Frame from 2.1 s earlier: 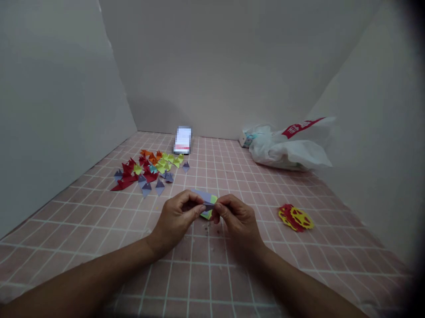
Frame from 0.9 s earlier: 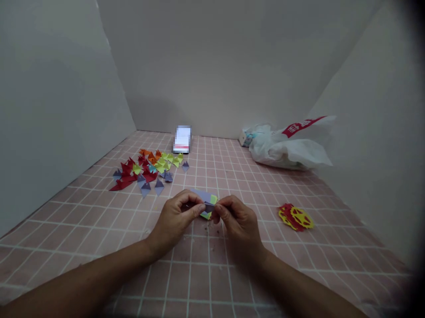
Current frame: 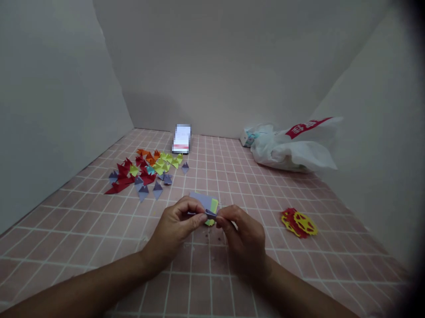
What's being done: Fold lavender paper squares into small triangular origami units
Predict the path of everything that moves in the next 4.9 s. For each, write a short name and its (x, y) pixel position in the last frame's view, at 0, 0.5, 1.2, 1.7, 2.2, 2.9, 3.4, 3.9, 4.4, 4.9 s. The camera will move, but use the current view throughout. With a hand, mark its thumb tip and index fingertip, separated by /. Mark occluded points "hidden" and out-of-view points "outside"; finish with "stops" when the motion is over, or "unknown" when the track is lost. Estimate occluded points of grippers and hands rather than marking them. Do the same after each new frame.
small folded lavender origami paper: (210, 215) (209, 215) (208, 220) (208, 222) (207, 222) (208, 216) (208, 216) (206, 224) (206, 225) (207, 216)
left hand: (207, 215)/(204, 217) (207, 214)/(204, 218) (205, 215)/(201, 219) (207, 216)/(206, 208) (205, 217)/(206, 222) (208, 214)/(204, 218) (206, 210)/(201, 218) (207, 213)/(202, 221) (207, 214)/(201, 224) (210, 217)/(202, 225)
right hand: (219, 217)/(217, 225) (218, 219)/(216, 226) (216, 219)/(216, 227) (214, 218)/(213, 228) (212, 215)/(215, 225) (210, 216)/(215, 226) (212, 215)/(212, 224) (208, 222)/(214, 232) (208, 220)/(212, 233) (209, 218)/(210, 228)

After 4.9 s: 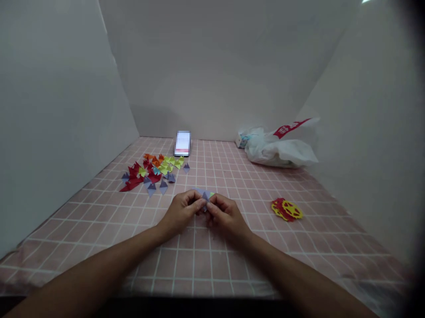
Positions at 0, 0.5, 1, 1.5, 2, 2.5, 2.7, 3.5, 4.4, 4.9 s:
small folded lavender origami paper: (205, 201) (210, 224) outside outside outside outside outside outside outside outside
left hand: (207, 202)/(202, 209) (213, 216)/(208, 224) outside outside outside outside outside outside outside outside
right hand: (206, 202)/(208, 212) (210, 207)/(216, 220) outside outside outside outside outside outside outside outside

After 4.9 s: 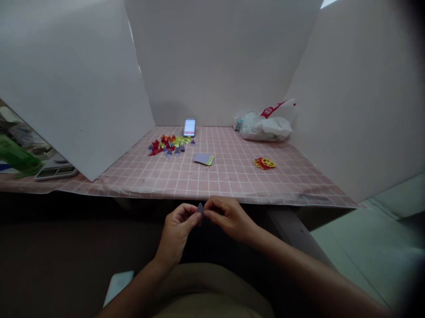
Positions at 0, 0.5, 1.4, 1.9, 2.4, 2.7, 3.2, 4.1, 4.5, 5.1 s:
left hand: (203, 212)/(199, 212) (200, 212)/(198, 213) (196, 215)/(196, 215) (198, 218)/(197, 220) (199, 218)/(198, 219) (194, 216)/(196, 218) stops
right hand: (205, 211)/(207, 217) (205, 213)/(205, 218) (202, 217)/(201, 221) (203, 216)/(200, 221) (203, 216)/(199, 220) (200, 218)/(199, 220) (200, 219)/(197, 224) (198, 218)/(200, 219) (200, 215)/(201, 219) (206, 210)/(209, 213)

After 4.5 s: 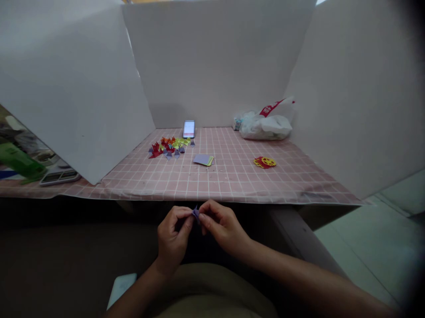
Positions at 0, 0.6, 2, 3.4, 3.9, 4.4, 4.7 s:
small folded lavender origami paper: (197, 214) (202, 213) (201, 224) (200, 234) stops
left hand: (192, 216)/(193, 216) (192, 218)/(197, 217) (197, 216)/(197, 218) (198, 219)/(197, 226) stops
right hand: (198, 216)/(200, 220) (205, 211)/(208, 214) (198, 214)/(203, 222) (199, 223)/(202, 228) stops

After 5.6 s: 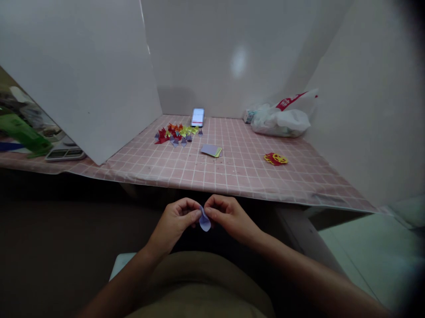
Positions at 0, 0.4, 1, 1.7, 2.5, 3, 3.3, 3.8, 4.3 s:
small folded lavender origami paper: (205, 221) (204, 223) (204, 224) (197, 204) (199, 205) (202, 205) (202, 207) (202, 212) (202, 215)
left hand: (204, 211)/(202, 211) (204, 212)/(203, 213) (204, 211)/(203, 215) (189, 201)/(188, 203) (196, 203)/(190, 203) (201, 207)/(192, 202) (205, 212)/(200, 204) (203, 209)/(203, 210) (201, 207)/(202, 212)
right hand: (204, 211)/(206, 215) (202, 211)/(206, 216) (205, 213)/(207, 218) (199, 213)/(204, 200) (201, 211)/(205, 201) (203, 207)/(206, 203) (203, 207)/(206, 206) (202, 209)/(205, 209) (203, 207)/(203, 210)

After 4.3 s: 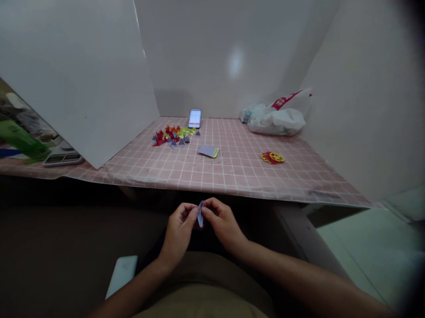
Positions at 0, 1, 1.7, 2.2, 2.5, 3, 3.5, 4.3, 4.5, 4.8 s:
small folded lavender origami paper: (201, 216) (200, 217) (200, 219) (200, 219) (200, 219) (200, 220) (199, 221) (199, 221) (199, 222) (200, 225)
left hand: (199, 208)/(201, 212) (202, 212)/(202, 215) (201, 211)/(201, 216) (200, 211)/(202, 217) (201, 211)/(201, 218) (199, 209)/(201, 218) (200, 211)/(201, 218) (201, 212)/(200, 219) (202, 213)/(200, 221) (203, 214)/(201, 224)

